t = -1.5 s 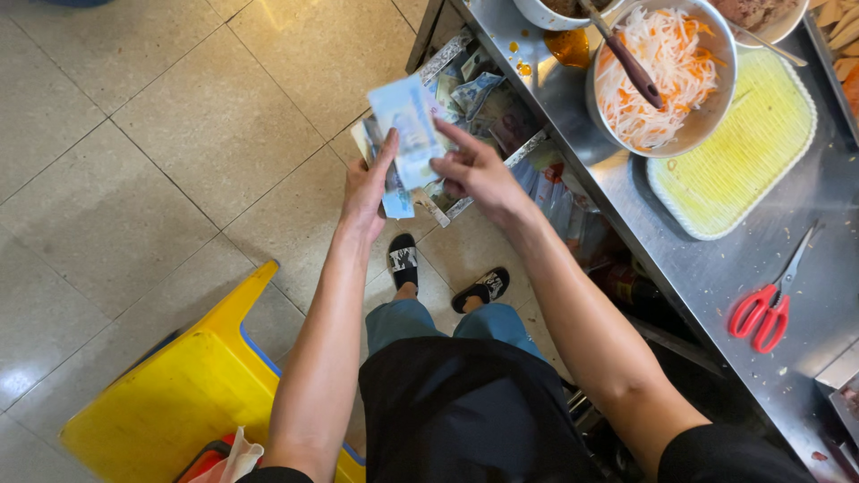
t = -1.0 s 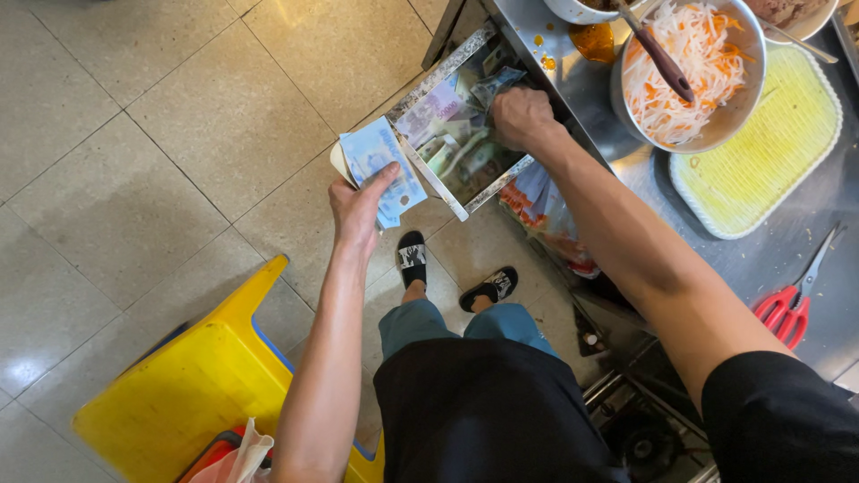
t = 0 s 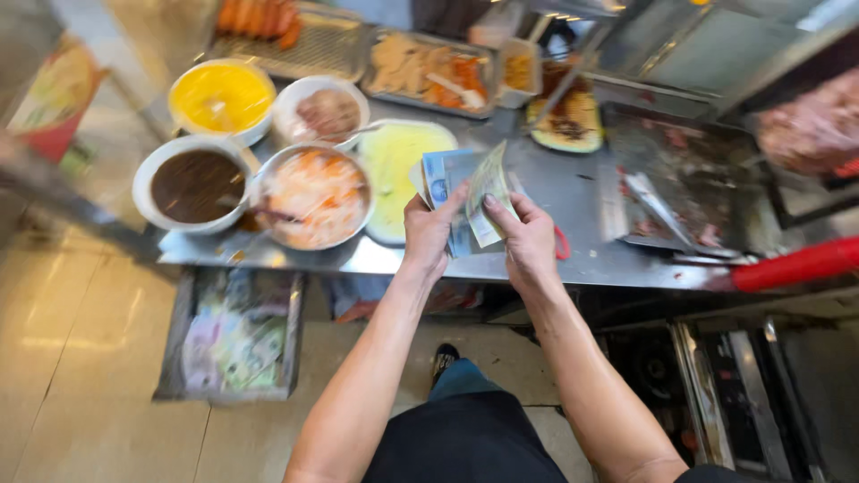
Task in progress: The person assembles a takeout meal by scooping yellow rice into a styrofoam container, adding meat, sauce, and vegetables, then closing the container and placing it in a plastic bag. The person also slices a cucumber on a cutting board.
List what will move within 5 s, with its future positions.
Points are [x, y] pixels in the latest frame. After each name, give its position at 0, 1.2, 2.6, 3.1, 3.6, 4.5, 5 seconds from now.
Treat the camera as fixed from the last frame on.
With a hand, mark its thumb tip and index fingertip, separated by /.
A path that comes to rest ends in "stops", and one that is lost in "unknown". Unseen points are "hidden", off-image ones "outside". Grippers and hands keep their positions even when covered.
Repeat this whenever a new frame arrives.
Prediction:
stack of blue banknotes: [456, 199] [571, 37] hidden hidden hidden hidden hidden
left hand: [461, 185]/[462, 177] [542, 156]/[535, 159] outside outside outside outside outside
right hand: [490, 201]/[491, 191] [587, 28]/[584, 28] outside outside outside unknown

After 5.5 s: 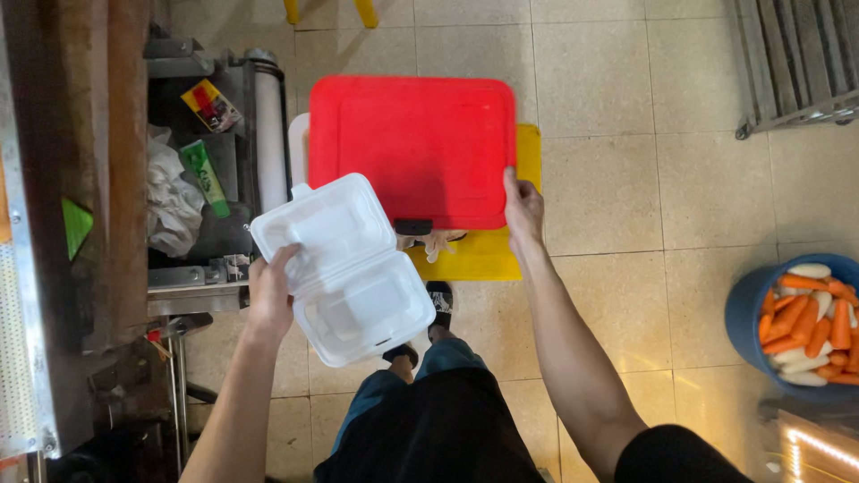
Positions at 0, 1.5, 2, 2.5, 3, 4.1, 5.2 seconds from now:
white styrofoam clamshell container: [344, 271] [370, 182] [358, 176] [386, 171] [374, 179] [377, 184] [335, 211]
red cooler lid: [413, 152] [495, 94] stops
white plastic rice paddle: hidden [403, 63] [432, 50] [444, 96] [419, 104] [375, 101] [355, 120]
portion of yellow rice: hidden hidden hidden hidden [407, 109] [366, 128] [348, 117]
left hand: [293, 252]/[304, 248] [346, 134]/[351, 136] [362, 144]/[367, 129] [381, 169]/[388, 150] [367, 173]/[375, 156] [359, 170]/[363, 157] [264, 203]/[268, 195]
right hand: [503, 173]/[496, 188] [420, 76]/[425, 72] [448, 54]/[451, 58] [445, 88]/[453, 95] [420, 97]/[433, 103] [384, 95]/[377, 95] [378, 118]/[370, 113]

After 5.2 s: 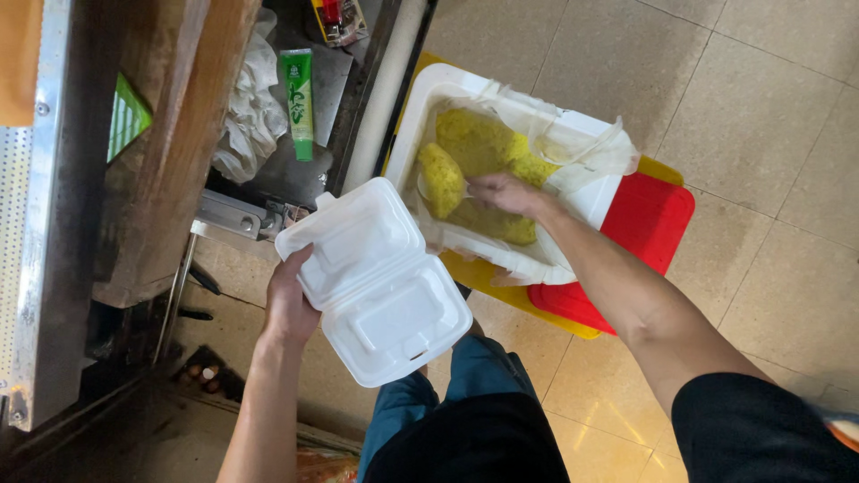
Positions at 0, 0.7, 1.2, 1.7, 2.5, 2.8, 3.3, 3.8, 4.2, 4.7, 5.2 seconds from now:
white styrofoam clamshell container: [374, 282] [475, 255] [465, 239] [458, 206] [345, 264] [345, 259] [340, 243] [345, 247] [391, 217] [384, 216] [381, 252]
white plastic rice paddle: [447, 185] [488, 182] [427, 185] [366, 211] [460, 152] [441, 162] [407, 144] [428, 153] [417, 133] [462, 154] [413, 167]
portion of yellow rice: [440, 180] [457, 201] [437, 196] [429, 171] [319, 222] [315, 223] [307, 209] [316, 210] [363, 181] [361, 176] [364, 204]
left hand: [305, 250]/[318, 236] [416, 180]/[447, 177] [427, 203]/[428, 185] [360, 165]/[410, 158] [239, 211]/[301, 202] [230, 219]/[290, 205] [225, 212]/[280, 197] [235, 207]/[291, 194] [286, 178]/[337, 171] [277, 176]/[333, 165] [275, 190]/[337, 181]
right hand: [470, 193]/[465, 183] [548, 213]/[532, 178] [488, 228]/[501, 193] [440, 252]/[434, 212] [490, 172]/[488, 170] [465, 173]/[463, 174] [437, 155]/[429, 156] [453, 170]/[455, 175] [458, 173]/[457, 164] [487, 198]/[500, 159] [553, 263]/[539, 277]

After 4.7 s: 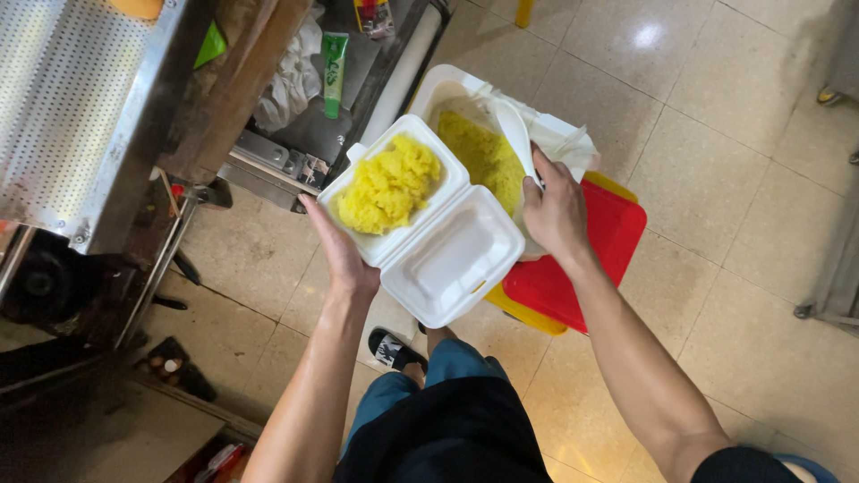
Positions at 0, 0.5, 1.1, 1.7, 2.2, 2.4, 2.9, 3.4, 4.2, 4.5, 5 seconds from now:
white styrofoam clamshell container: [420, 221] [425, 260] [386, 319] [211, 438] outside outside outside outside outside outside outside
red cooler lid: [584, 251] [584, 251] [698, 286] [294, 230] hidden hidden hidden hidden hidden hidden hidden
white plastic rice paddle: [518, 140] [465, 162] [465, 162] hidden hidden hidden hidden hidden hidden hidden hidden
portion of yellow rice: [389, 184] [398, 212] [359, 271] [137, 427] outside outside outside outside outside outside outside
left hand: [306, 199]/[356, 177] [307, 214]/[364, 194] [268, 277]/[334, 252] outside/[124, 418] outside outside outside outside outside outside outside
right hand: [522, 183]/[530, 141] [584, 238]/[570, 254] [682, 271]/[700, 270] [395, 192]/[414, 182] [224, 414]/[198, 411] outside outside outside outside outside outside

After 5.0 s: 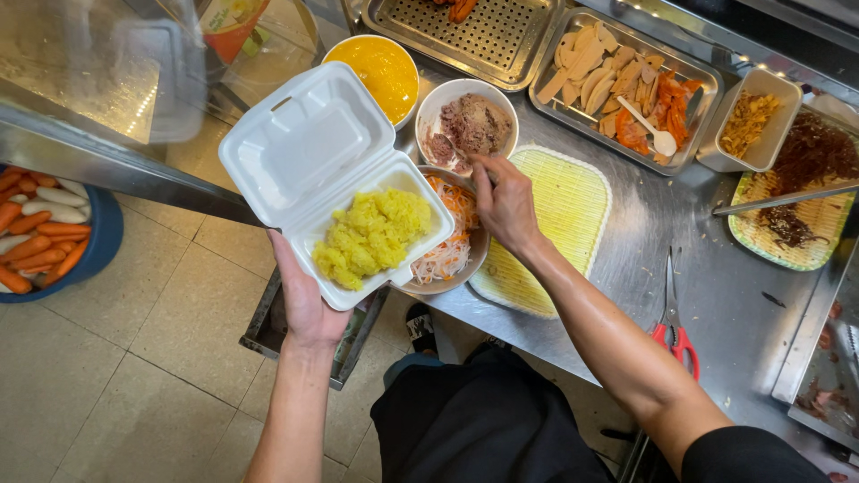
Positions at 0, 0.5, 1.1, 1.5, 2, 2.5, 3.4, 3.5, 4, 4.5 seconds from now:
white styrofoam clamshell container: [336, 184] [335, 161] [371, 123] [367, 117] [352, 133] [351, 148] [689, 325] [772, 394] outside [850, 421]
portion of yellow rice: [372, 236] [379, 207] [430, 153] [426, 165] [404, 173] [394, 162] [659, 384] [732, 443] outside [808, 454]
long metal spoon: [464, 158] [467, 147] [443, 197] [504, 178] [457, 198] [425, 230] [462, 166] stops
left hand: [268, 231]/[313, 188] [274, 212]/[315, 165] [334, 172]/[367, 137] [319, 187]/[361, 136] [299, 193]/[349, 143] [301, 182]/[351, 141] [567, 296]/[605, 279] [650, 339]/[676, 326] [833, 405]/[854, 413] [782, 390]/[781, 384]
right hand: [475, 167]/[469, 160] [488, 156]/[480, 147] [480, 253]/[473, 234] [576, 195]/[553, 186] [500, 250]/[494, 232] [475, 277]/[464, 263] [745, 339]/[737, 318] outside/[853, 448] outside outside

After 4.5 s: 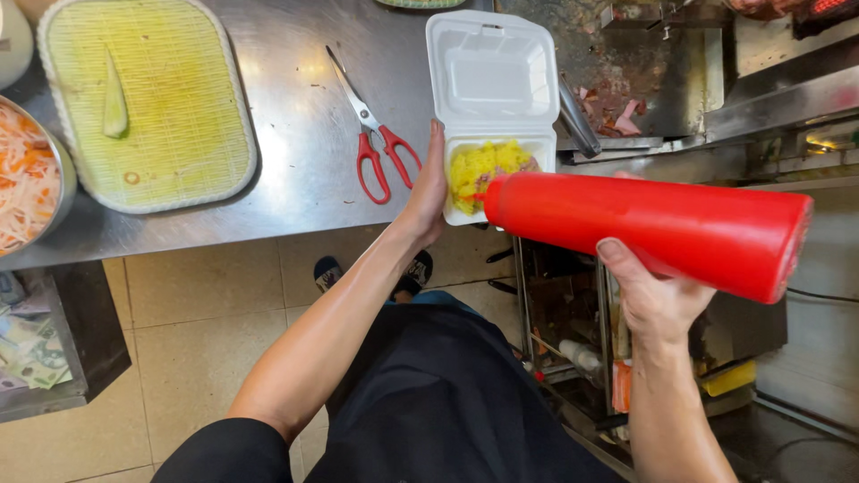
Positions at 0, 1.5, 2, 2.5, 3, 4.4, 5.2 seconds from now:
white styrofoam clamshell container: [494, 121] [365, 81] [282, 133] [321, 121] [321, 121] [321, 121] [315, 81]
portion of yellow rice: [489, 172] [379, 144] [298, 180] [329, 164] [329, 164] [329, 164] [329, 136]
red squeeze sauce bottle: [644, 228] [702, 154] [683, 189] stops
red-handled scissors: [372, 131] [372, 131] [376, 173] [431, 190] [359, 185] [389, 195] [445, 128]
cucumber strip: [114, 94] [114, 94] [114, 94] [114, 94] [123, 111] [318, 155] [327, 125]
left hand: [433, 127]/[468, 126] [303, 106]/[369, 90] [208, 156]/[260, 144] [235, 127]/[242, 145] [141, 134]/[131, 129] [261, 181]/[257, 180] [240, 119]/[286, 104]
right hand: [605, 233]/[675, 193] [724, 170]/[640, 166] [388, 195]/[393, 169] [410, 216]/[439, 187] [337, 220]/[359, 178] [390, 209]/[383, 207] [432, 158]/[459, 122]

